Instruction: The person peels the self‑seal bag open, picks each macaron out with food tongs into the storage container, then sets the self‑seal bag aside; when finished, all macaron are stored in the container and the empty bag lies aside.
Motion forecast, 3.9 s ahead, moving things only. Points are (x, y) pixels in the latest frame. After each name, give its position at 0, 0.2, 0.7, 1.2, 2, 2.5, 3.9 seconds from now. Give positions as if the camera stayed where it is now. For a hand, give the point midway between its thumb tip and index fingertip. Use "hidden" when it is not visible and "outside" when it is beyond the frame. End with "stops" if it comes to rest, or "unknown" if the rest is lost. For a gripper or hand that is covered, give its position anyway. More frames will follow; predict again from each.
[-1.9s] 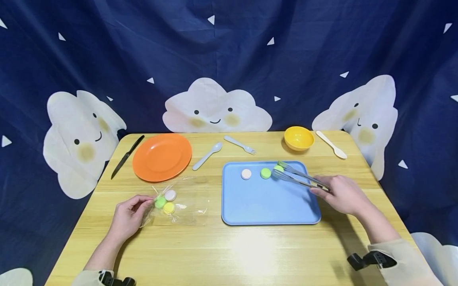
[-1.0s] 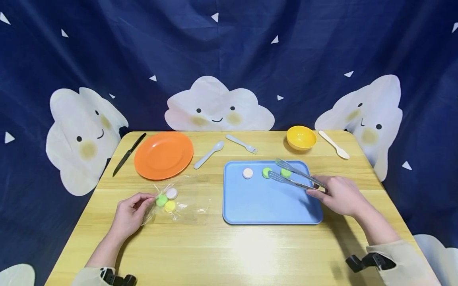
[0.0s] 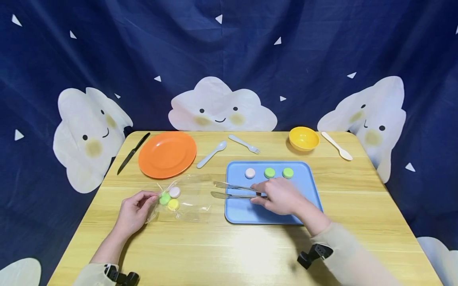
metal food tongs: (241, 192) (232, 194) (215, 196) (202, 192) (198, 193) (210, 193) (275, 194)
pale pink macaron: (175, 192) (175, 192) (175, 192) (175, 192) (176, 192) (187, 193) (249, 189)
right hand: (250, 196) (241, 201) (223, 200) (214, 200) (209, 200) (223, 201) (284, 201)

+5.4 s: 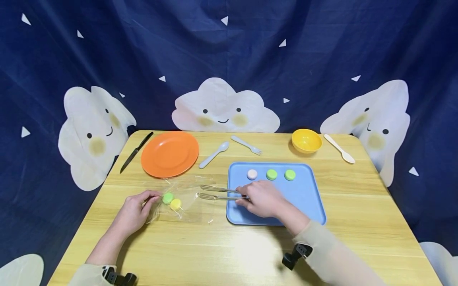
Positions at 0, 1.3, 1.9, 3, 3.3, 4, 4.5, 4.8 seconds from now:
metal food tongs: (228, 194) (197, 203) (206, 202) (266, 191) (284, 191) (301, 198) (286, 195) (260, 193)
yellow macaron: (175, 204) (175, 204) (184, 202) (240, 185) (258, 184) (275, 190) stops
right hand: (237, 202) (211, 210) (220, 208) (277, 200) (297, 202) (313, 210) (295, 202) (271, 201)

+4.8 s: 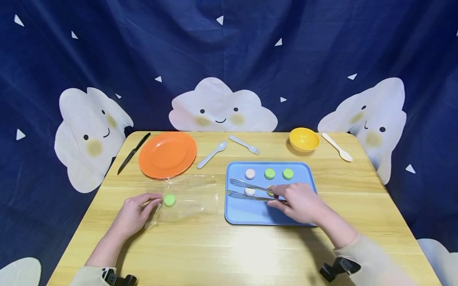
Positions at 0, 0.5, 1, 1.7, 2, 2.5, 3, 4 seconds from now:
metal food tongs: (258, 193) (227, 193) (204, 196) (194, 199) (193, 200) (201, 198) (229, 195) (297, 192)
green macaron: (170, 200) (170, 200) (170, 200) (170, 200) (172, 202) (179, 198) (204, 194) (270, 184)
right hand: (268, 201) (238, 200) (217, 202) (206, 205) (207, 206) (216, 204) (241, 203) (309, 203)

